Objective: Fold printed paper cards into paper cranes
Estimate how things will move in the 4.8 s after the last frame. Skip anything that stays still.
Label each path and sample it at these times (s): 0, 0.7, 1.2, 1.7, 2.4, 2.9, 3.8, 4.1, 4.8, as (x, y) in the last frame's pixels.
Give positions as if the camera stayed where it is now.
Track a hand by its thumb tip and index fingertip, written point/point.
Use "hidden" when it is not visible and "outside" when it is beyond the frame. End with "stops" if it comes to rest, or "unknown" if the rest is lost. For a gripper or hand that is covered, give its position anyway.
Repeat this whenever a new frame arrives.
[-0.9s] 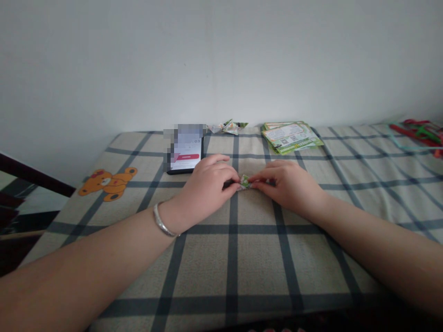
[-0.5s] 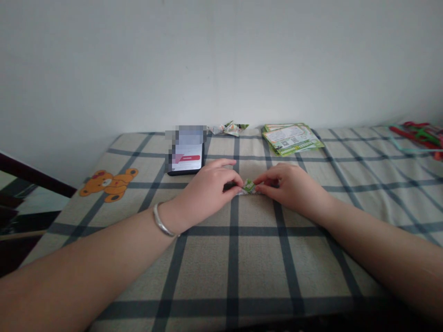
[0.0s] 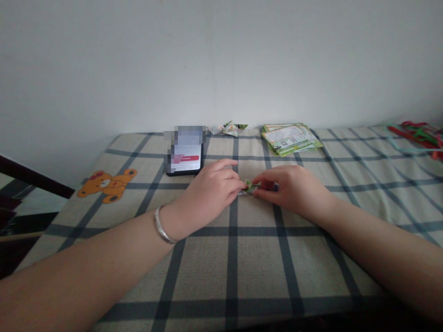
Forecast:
left hand: (239, 189)/(246, 188) (241, 189)/(247, 189) (238, 192)/(248, 194) (239, 195)/(243, 195) (238, 200)/(245, 196) (236, 199)/(243, 195) (233, 202)/(239, 200) (238, 199)/(240, 194) (240, 193)/(242, 189)
right hand: (256, 191)/(253, 186) (254, 191)/(252, 190) (255, 190)/(252, 190) (256, 195)/(251, 197) (263, 194)/(254, 197) (265, 195)/(261, 199) (270, 195)/(264, 200) (273, 193)/(266, 196) (254, 192)/(253, 191)

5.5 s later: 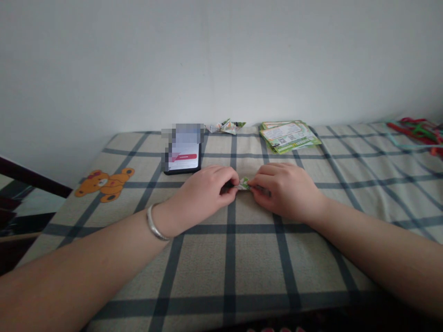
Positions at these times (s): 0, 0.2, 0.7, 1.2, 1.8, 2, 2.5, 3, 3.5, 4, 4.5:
left hand: (233, 188)/(235, 186) (232, 184)/(236, 183) (236, 181)/(238, 181) (238, 183)/(239, 180) (235, 184)/(249, 178) (235, 185)/(249, 182) (238, 185)/(243, 181) (241, 186)/(242, 169) (240, 185)/(243, 169) (237, 184)/(243, 176) (233, 187)/(242, 183)
right hand: (255, 189)/(252, 188) (255, 189)/(250, 189) (253, 189)/(247, 187) (255, 186)/(251, 187) (255, 183)/(255, 186) (256, 182)/(255, 184) (251, 186)/(245, 181) (246, 185)/(245, 180) (248, 183)/(245, 177) (251, 182)/(247, 181) (254, 182)/(246, 183)

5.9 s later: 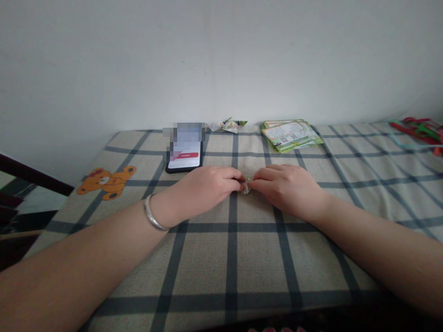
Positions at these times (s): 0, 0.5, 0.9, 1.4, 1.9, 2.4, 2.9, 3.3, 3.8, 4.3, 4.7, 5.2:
folded green and white printed paper: (246, 186) (243, 182) (245, 179) (246, 177) (246, 178) (249, 187) (246, 179) (245, 178) (245, 182) (244, 183) (245, 182) (245, 178)
left hand: (235, 187)/(244, 189) (238, 187)/(245, 172) (242, 184)/(249, 174) (243, 179)/(244, 176) (244, 180)/(239, 181) (245, 186)/(243, 190) (243, 181)/(237, 180) (245, 183)/(235, 185) (242, 183)/(236, 185) (241, 185)/(236, 183) (240, 181)/(239, 185) (238, 180)/(240, 184)
right hand: (258, 189)/(254, 191) (247, 189)/(252, 184) (245, 192)/(253, 179) (250, 182)/(252, 181) (249, 183)/(247, 182) (248, 188)/(249, 193) (250, 181)/(249, 182) (250, 180)/(250, 182) (249, 183)/(250, 187) (250, 184)/(247, 183) (251, 185)/(248, 184) (256, 182)/(250, 185)

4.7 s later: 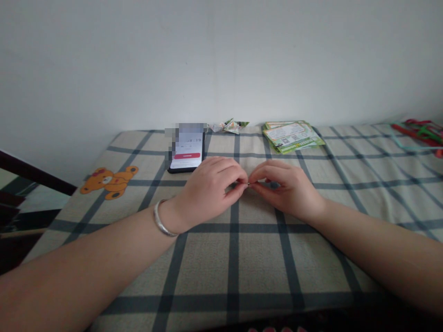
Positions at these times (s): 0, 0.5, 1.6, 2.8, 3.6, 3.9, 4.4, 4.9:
folded green and white printed paper: (248, 184) (248, 179) (247, 173) (249, 182) (249, 185) stops
left hand: (243, 183)/(242, 186) (241, 182)/(243, 185) (242, 179)/(237, 183) (241, 177)/(244, 175) (244, 181)/(245, 185) stops

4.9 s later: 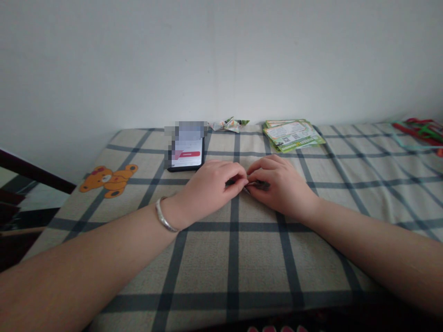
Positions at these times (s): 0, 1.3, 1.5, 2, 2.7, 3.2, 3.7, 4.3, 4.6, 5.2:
left hand: (244, 181)/(243, 183) (241, 180)/(241, 184) (242, 181)/(246, 184) (244, 187)/(241, 188) (243, 190)/(235, 185) (243, 183)/(230, 185) (242, 181)/(231, 182) (240, 181)/(230, 181) (236, 179)/(230, 178) (237, 188)/(243, 189)
right hand: (248, 186)/(246, 186) (258, 185)/(263, 188) (257, 185)/(264, 189) (257, 191)/(257, 184) (253, 187)/(259, 188) (250, 184)/(259, 187) (250, 182)/(261, 184) (249, 181)/(260, 181) (253, 181)/(261, 181) (257, 182)/(253, 186)

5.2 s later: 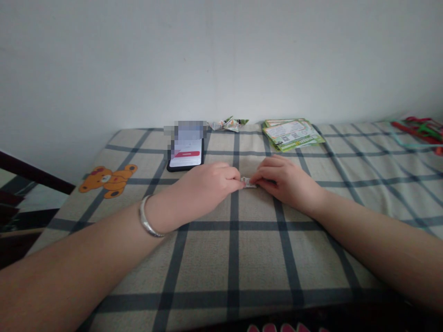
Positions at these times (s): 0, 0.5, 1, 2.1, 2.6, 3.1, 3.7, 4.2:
folded green and white printed paper: (247, 183) (246, 182) (245, 183) (249, 181) (250, 183) (250, 181) (249, 176) (248, 168)
left hand: (237, 187)/(243, 187) (235, 191)/(240, 190) (221, 189)/(225, 189) (243, 187)/(242, 171) (245, 190)/(240, 179) (244, 185)/(239, 185) (241, 177)/(237, 177) (230, 171)/(240, 171)
right hand: (257, 181)/(252, 184) (260, 190)/(250, 192) (266, 188)/(258, 190) (257, 186)/(254, 177) (252, 189)/(253, 180) (255, 185)/(254, 183) (257, 177)/(260, 180) (265, 169)/(256, 168)

